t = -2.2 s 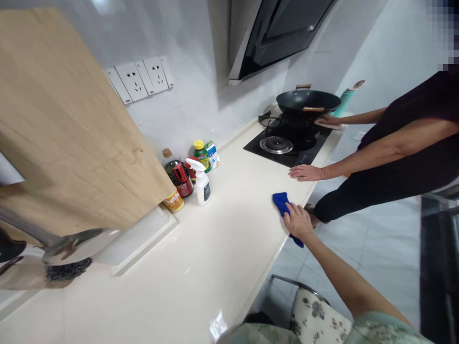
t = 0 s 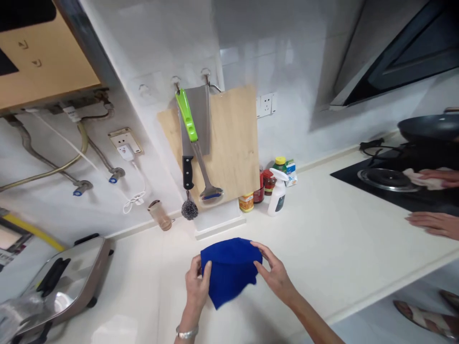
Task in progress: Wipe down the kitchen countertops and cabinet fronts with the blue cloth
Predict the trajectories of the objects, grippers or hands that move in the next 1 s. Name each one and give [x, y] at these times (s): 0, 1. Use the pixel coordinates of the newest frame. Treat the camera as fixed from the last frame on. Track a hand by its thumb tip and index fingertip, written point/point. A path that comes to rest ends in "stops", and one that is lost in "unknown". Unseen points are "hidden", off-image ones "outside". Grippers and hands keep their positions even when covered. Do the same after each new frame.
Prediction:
blue cloth: [231, 269] [241, 291]
left hand: [210, 263]/[207, 259] [224, 291]/[215, 282]
right hand: [255, 260]/[251, 244] [257, 270]/[252, 267]

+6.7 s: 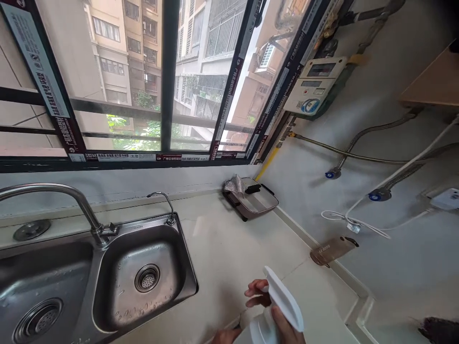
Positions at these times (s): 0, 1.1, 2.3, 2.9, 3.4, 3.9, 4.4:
white spray bottle: [267, 318] [322, 337] outside outside [258, 341] [210, 272] [152, 279]
right hand: [270, 307]/[256, 294] [331, 312]/[315, 313] outside outside [275, 296]/[255, 295] [227, 223]/[218, 230] [152, 228]/[151, 234]

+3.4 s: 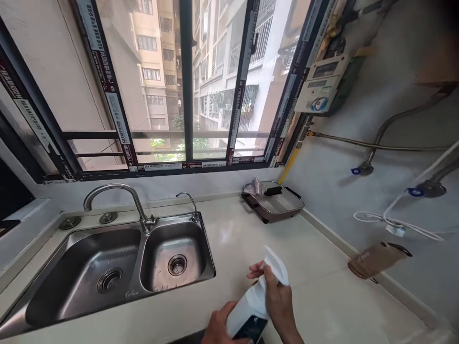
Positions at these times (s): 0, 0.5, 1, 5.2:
white spray bottle: [254, 304] [218, 247] [179, 247] hidden
left hand: outside/[246, 315] [215, 269]/[213, 256] [178, 269]/[178, 254] unknown
right hand: [264, 265]/[254, 269] [228, 209]/[224, 217] [175, 210]/[176, 217] unknown

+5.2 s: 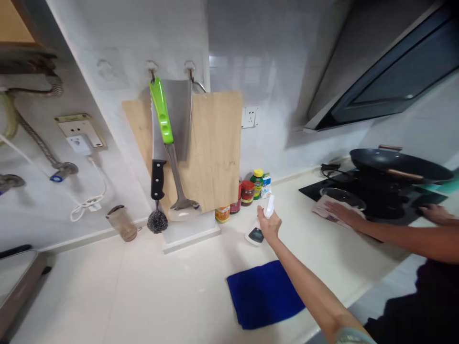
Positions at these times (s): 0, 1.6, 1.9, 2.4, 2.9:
blue cloth: [264, 293] outside outside [119, 316] outside
white spray bottle: [260, 226] [249, 240] [249, 240] hidden hidden
right hand: [259, 205]/[261, 212] outside outside [125, 302]/[137, 280] outside

